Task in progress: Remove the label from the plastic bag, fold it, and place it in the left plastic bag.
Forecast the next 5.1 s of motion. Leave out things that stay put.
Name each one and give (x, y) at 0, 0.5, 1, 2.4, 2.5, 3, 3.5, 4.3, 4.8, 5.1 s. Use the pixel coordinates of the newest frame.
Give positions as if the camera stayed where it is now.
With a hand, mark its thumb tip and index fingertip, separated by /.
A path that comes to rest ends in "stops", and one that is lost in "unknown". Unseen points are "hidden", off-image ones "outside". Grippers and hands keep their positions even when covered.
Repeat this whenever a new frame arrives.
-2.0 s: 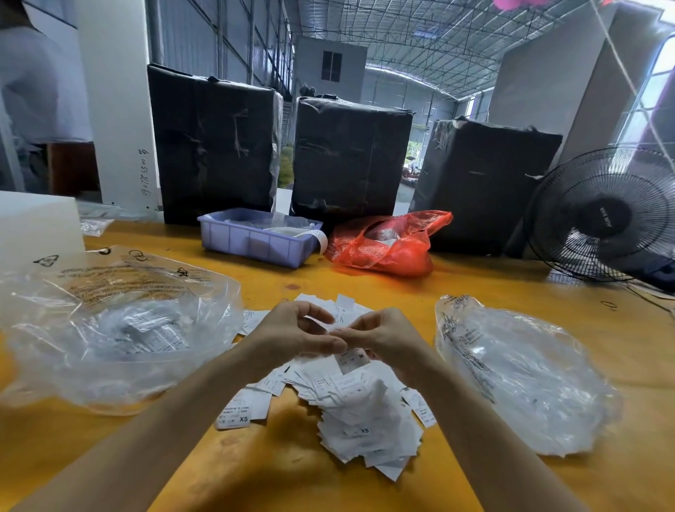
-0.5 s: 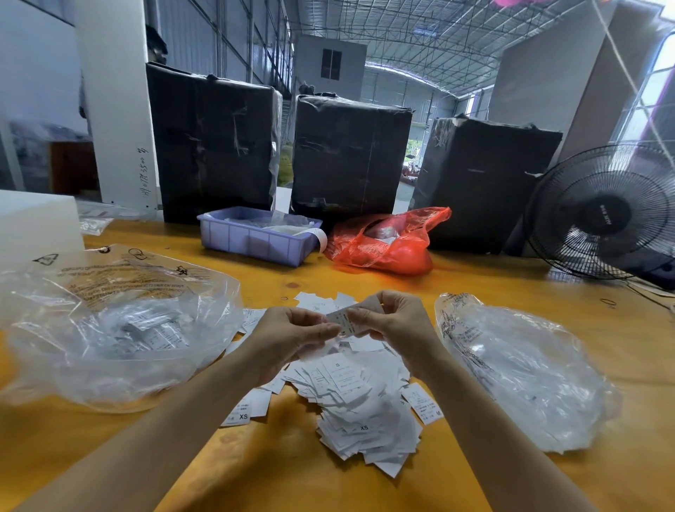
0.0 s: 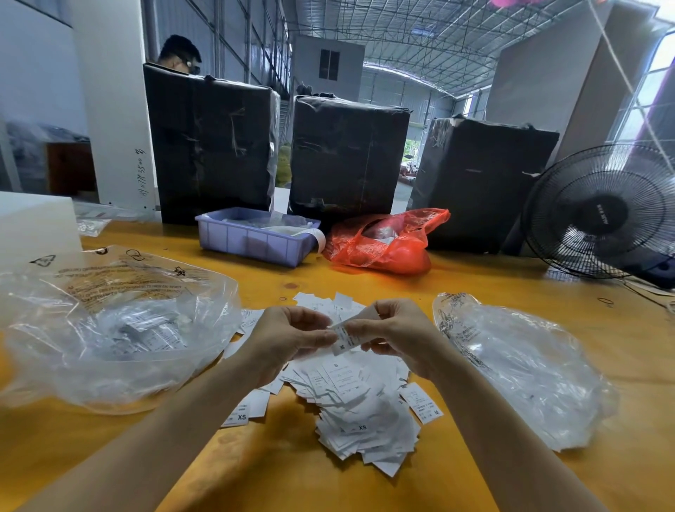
white paper label: (347, 334) (332, 329) (315, 332) hidden hidden hidden hidden hidden hidden hidden
small clear plastic sleeve: (331, 342) (324, 335) (313, 335) hidden hidden hidden hidden hidden hidden hidden
small clear plastic sleeve: hidden hidden hidden hidden hidden (382, 307) (345, 339) (347, 339) (341, 327) (319, 323)
left hand: (335, 340)/(330, 325) (326, 315)/(325, 321) (317, 302)/(315, 309) (163, 296)/(146, 293) (179, 290)/(159, 285) (351, 305)/(348, 312) (342, 341)/(336, 336) (349, 348)/(344, 343) (342, 325)/(343, 325) (320, 314)/(314, 314)
right hand: (341, 326)/(351, 326) (344, 317)/(344, 300) (319, 325)/(326, 323) (489, 370)/(502, 362) (495, 362)/(502, 358) (396, 295)/(385, 305) (345, 339)/(345, 339) (345, 332)/(351, 336) (343, 311)/(347, 332) (326, 381)/(370, 374)

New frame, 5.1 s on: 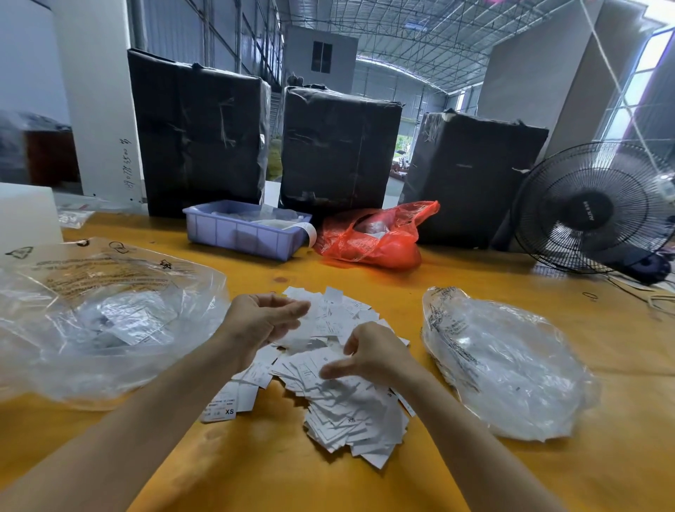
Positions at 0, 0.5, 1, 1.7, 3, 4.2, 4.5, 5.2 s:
small clear plastic sleeve: (308, 317) (318, 334) (317, 336) (319, 332) (309, 320) (317, 329) (215, 272) hidden
white paper label: hidden (348, 339) (345, 316) (339, 336) (311, 318) (317, 329) (215, 272) hidden
left hand: (309, 307)/(303, 307) (318, 330)/(313, 322) (320, 336)/(315, 323) (321, 327)/(319, 321) (310, 296)/(308, 301) (330, 325)/(326, 329) (217, 271)/(213, 270) (232, 279)/(217, 254)
right hand: (315, 374)/(359, 367) (353, 343)/(360, 349) (347, 305)/(341, 299) (338, 329)/(334, 323) (299, 330)/(300, 299) (328, 306)/(329, 310) (343, 303)/(339, 305) (468, 361)/(485, 351)

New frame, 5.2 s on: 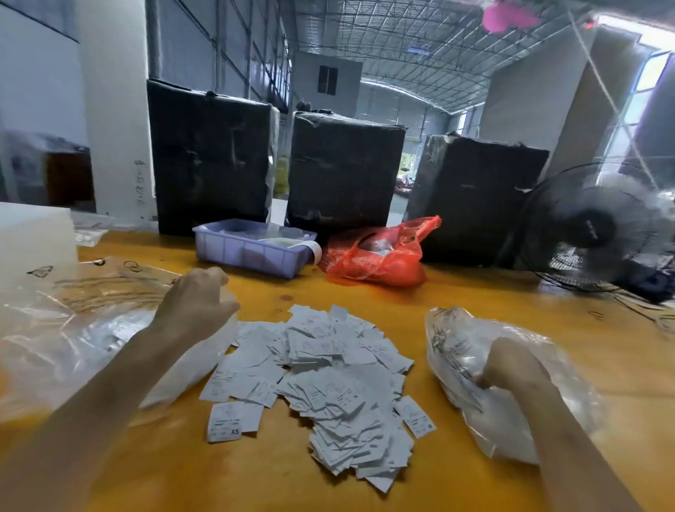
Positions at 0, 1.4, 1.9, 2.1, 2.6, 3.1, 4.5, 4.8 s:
small clear plastic sleeve: hidden (346, 362) (345, 357) (336, 357) (318, 345) (330, 358) (320, 336) (341, 357)
small clear plastic sleeve: hidden hidden (372, 331) (461, 327) hidden hidden hidden hidden
white paper label: hidden hidden hidden hidden hidden hidden (338, 390) (362, 352)
left hand: (240, 298)/(226, 273) (355, 350)/(350, 351) (334, 353)/(333, 353) (329, 349)/(329, 348) (314, 328)/(316, 334) (326, 351)/(321, 351) (317, 325)/(319, 325) (340, 354)/(335, 358)
right hand: (473, 381)/(491, 371) (341, 360)/(350, 361) (371, 320)/(369, 329) (472, 323)/(468, 334) (451, 314)/(444, 312) (335, 393)/(357, 378) (322, 375)/(323, 378) (354, 323)/(357, 348)

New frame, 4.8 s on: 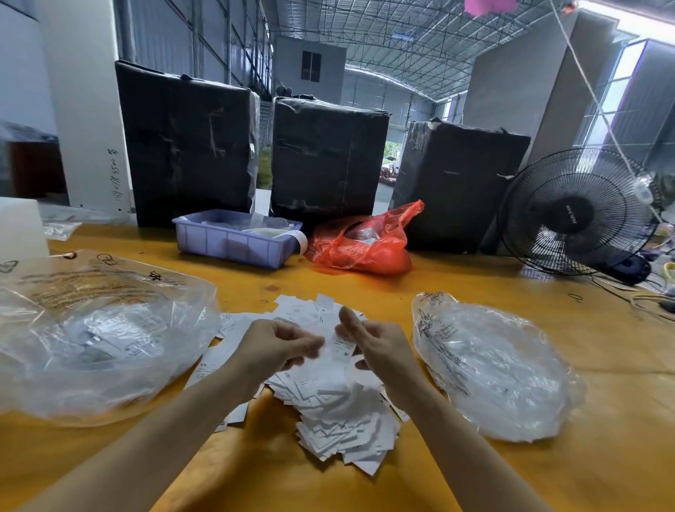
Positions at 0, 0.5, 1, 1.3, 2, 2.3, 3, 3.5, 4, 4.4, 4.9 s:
small clear plastic sleeve: (326, 345) (318, 342) (322, 350) (321, 347) (320, 344) (316, 342) (315, 347) (305, 348) (211, 266) hidden hidden
white paper label: (347, 339) (334, 358) (351, 324) (348, 328) (347, 329) (336, 339) (317, 346) (305, 348) (211, 266) hidden hidden
left hand: (324, 341)/(320, 346) (326, 334)/(323, 340) (331, 345)/(327, 345) (326, 342)/(325, 343) (325, 338)/(324, 342) (319, 332)/(318, 337) (313, 316)/(316, 336) (312, 314)/(315, 331) (217, 256)/(207, 257) (128, 306)/(113, 313) (145, 306)/(115, 288)
right hand: (338, 310)/(343, 335) (324, 335)/(324, 348) (343, 319)/(346, 319) (339, 325)/(344, 326) (338, 323)/(343, 324) (327, 335)/(335, 338) (336, 324)/(329, 313) (321, 339)/(322, 332) (298, 366)/(312, 343) (315, 393)/(331, 338) (324, 385)/(333, 337)

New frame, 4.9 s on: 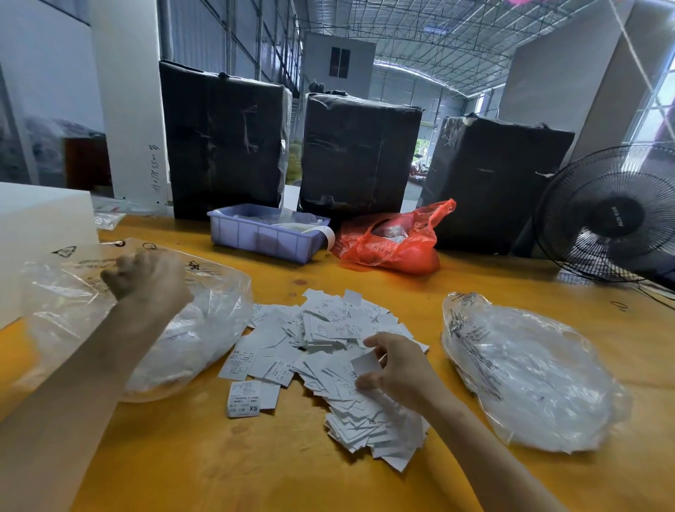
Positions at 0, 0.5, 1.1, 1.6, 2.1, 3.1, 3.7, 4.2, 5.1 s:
white paper label: (366, 364) (371, 343) (340, 336) (343, 339) (334, 342) (362, 343) (375, 348) (383, 327) (381, 319)
small clear plastic sleeve: hidden hidden hidden hidden (446, 306) (365, 351) (358, 351) (358, 336) (361, 345)
left hand: (185, 293)/(159, 275) (354, 323)/(357, 369) (339, 318)/(341, 324) (337, 328)/(339, 328) (332, 336)/(345, 328) (374, 347)/(364, 353) (357, 352)/(356, 351) (353, 323)/(354, 322) (365, 331)/(366, 338)
right hand: (352, 379)/(361, 333) (372, 332)/(371, 325) (498, 349)/(516, 361) (499, 354)/(525, 366) (443, 306)/(437, 313) (361, 331)/(361, 338) (364, 333)/(367, 339) (375, 332)/(381, 308) (371, 318)/(375, 316)

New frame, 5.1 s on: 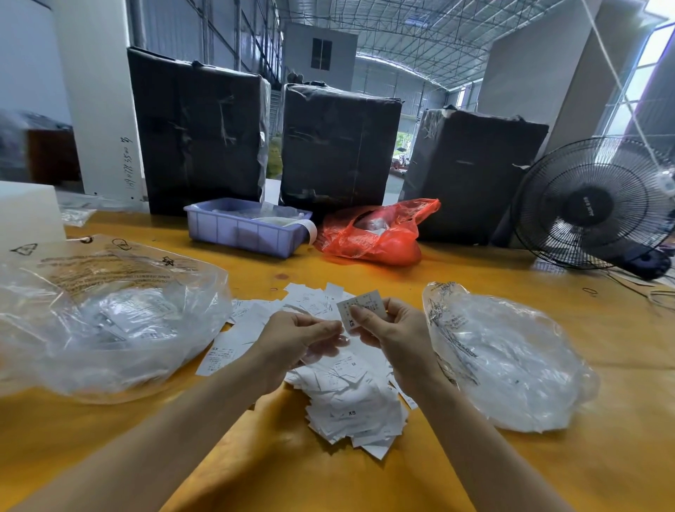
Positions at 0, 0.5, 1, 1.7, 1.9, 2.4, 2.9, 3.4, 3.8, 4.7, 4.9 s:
white paper label: (361, 310) (354, 326) (337, 333) (316, 345) (314, 345) (324, 340) (202, 274) hidden hidden hidden hidden
small clear plastic sleeve: (341, 337) (336, 333) (334, 336) (316, 345) (314, 345) (324, 340) (202, 274) hidden hidden hidden hidden
small clear plastic sleeve: hidden hidden hidden hidden hidden hidden hidden hidden hidden (474, 311) (385, 300)
left hand: (344, 323)/(346, 329) (335, 322)/(336, 325) (337, 315)/(337, 328) (330, 307)/(331, 319) (329, 303)/(330, 315) (331, 299)/(330, 326) (196, 279)/(195, 276) (141, 266)/(135, 263) (313, 316)/(317, 316) (337, 344)/(343, 345) (348, 306)/(349, 327)
right hand: (350, 310)/(355, 307) (342, 328)/(341, 326) (350, 320)/(347, 312) (320, 342)/(325, 327) (323, 336)/(327, 331) (338, 330)/(350, 326) (387, 297)/(389, 295) (462, 338)/(489, 358) (477, 341)/(494, 350) (479, 300)/(473, 319) (392, 295)/(383, 303)

